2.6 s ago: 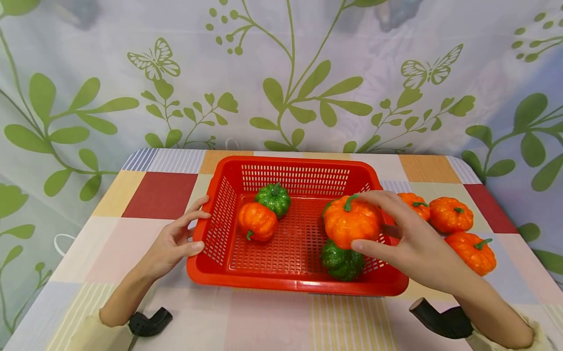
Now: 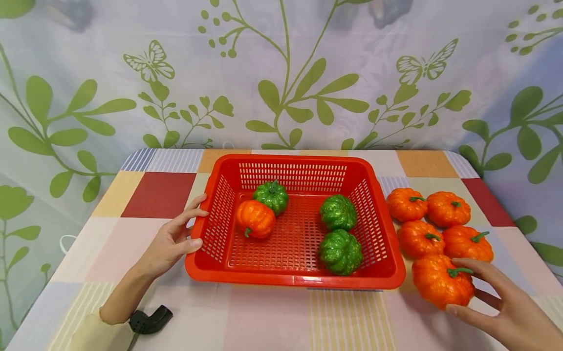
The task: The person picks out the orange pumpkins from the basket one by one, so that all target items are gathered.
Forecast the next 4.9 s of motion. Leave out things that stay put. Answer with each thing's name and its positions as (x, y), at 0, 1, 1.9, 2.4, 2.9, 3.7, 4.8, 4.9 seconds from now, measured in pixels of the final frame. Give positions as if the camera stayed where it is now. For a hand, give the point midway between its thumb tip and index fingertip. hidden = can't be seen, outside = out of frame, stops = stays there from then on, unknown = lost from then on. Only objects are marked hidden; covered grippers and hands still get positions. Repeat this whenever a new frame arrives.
orange toy pumpkin: (442, 282) (442, 284) (442, 282) (435, 274) stops
right hand: (453, 285) (459, 289) (456, 289) (456, 283) (454, 277) (376, 269) (302, 202) (295, 200)

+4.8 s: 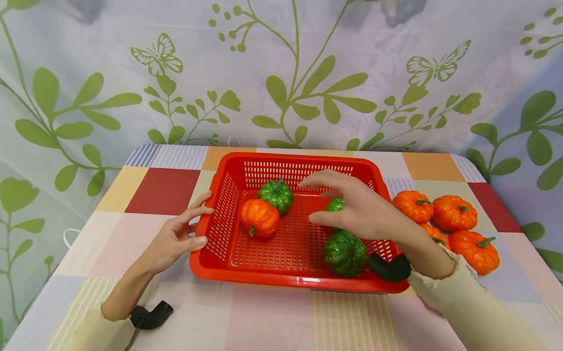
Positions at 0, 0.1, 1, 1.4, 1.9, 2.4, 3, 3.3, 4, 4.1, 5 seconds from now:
right hand: (308, 203) (301, 201) (269, 212) (268, 215) (263, 214) (256, 215) (260, 219) (260, 220) (258, 216) (258, 215) (268, 208)

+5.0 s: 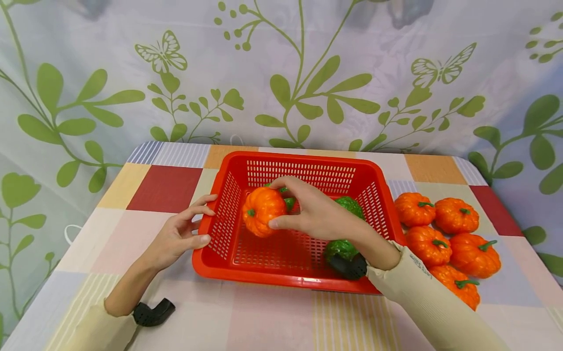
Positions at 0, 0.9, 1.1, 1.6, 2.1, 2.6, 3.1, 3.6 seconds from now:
orange toy pumpkin: (264, 212) (285, 208) (296, 216) (315, 231) (339, 233) (354, 249) (389, 253) (427, 252)
right hand: (272, 208) (290, 204) (301, 214) (326, 231) (346, 236) (365, 253) (399, 252) (438, 251)

